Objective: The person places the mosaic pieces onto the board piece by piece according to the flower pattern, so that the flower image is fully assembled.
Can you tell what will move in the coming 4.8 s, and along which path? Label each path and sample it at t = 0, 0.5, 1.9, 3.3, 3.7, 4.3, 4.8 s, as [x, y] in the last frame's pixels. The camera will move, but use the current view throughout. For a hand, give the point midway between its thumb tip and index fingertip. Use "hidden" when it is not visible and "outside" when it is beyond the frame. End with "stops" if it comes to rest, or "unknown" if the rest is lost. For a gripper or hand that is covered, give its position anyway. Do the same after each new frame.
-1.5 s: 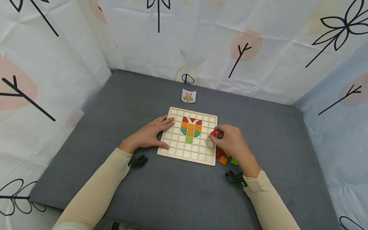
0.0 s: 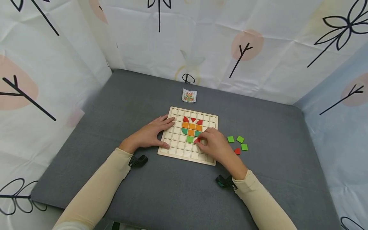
green square tile: [231, 139] [231, 139] [231, 139] [225, 136] [219, 137] [212, 139] [206, 140]
right hand: [197, 143] [199, 143] [231, 140] [225, 139] [218, 140] [210, 141] [205, 142]

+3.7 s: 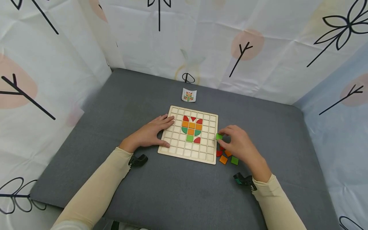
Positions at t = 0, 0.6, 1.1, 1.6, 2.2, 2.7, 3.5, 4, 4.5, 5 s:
green square tile: [219, 137] [212, 138] [206, 139] stops
red quarter-circle tile: [222, 148] [222, 148] [222, 148] [222, 148] [222, 148] [222, 148] [222, 146] [224, 143] [224, 141] [224, 138]
right hand: [218, 139] [210, 141] [205, 141] [203, 143] [204, 143] [221, 135] [220, 147] [222, 145] [221, 144] [221, 141]

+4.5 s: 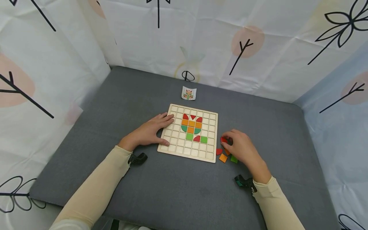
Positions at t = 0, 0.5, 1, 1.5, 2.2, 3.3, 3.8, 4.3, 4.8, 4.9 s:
red quarter-circle tile: [224, 139] [223, 136] [217, 133] [209, 131] [198, 130] [186, 131] [183, 133] stops
right hand: [221, 142] [221, 139] [215, 135] [206, 134] [196, 133] [183, 134] stops

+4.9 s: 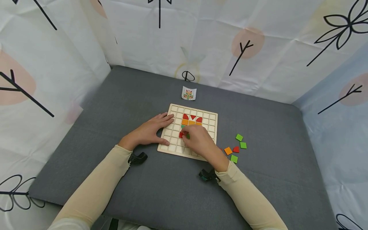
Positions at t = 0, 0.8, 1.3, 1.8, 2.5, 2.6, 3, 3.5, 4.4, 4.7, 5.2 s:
green square tile: [239, 137] [239, 137] [239, 137] [239, 137] [239, 137] [239, 137] [239, 137] [239, 137] [239, 136] [236, 133] [229, 131]
right hand: [181, 136] [196, 132] [212, 130] [222, 129] [238, 132] [239, 132] [239, 136] [238, 138] [238, 138] [235, 135] [228, 133]

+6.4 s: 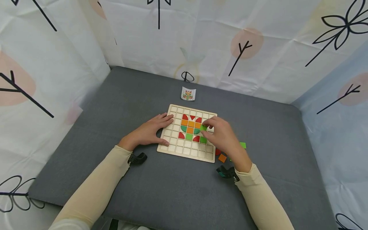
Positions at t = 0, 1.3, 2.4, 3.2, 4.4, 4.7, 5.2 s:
green square tile: [203, 128] [182, 130] [175, 133] stops
right hand: [201, 130] [178, 132] [173, 134] [174, 133] [222, 127] [233, 130] [244, 136]

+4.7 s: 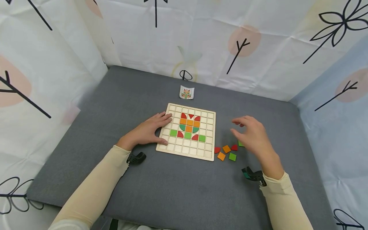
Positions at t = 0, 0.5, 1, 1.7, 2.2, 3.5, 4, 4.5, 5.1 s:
green square tile: [241, 144] [241, 144] [241, 144] [242, 143] [241, 143] [228, 139] [217, 138] [208, 137] [196, 138]
right hand: [232, 128] [242, 134] [243, 139] [241, 143] [242, 144] [228, 141] [217, 140] [207, 139] [196, 140]

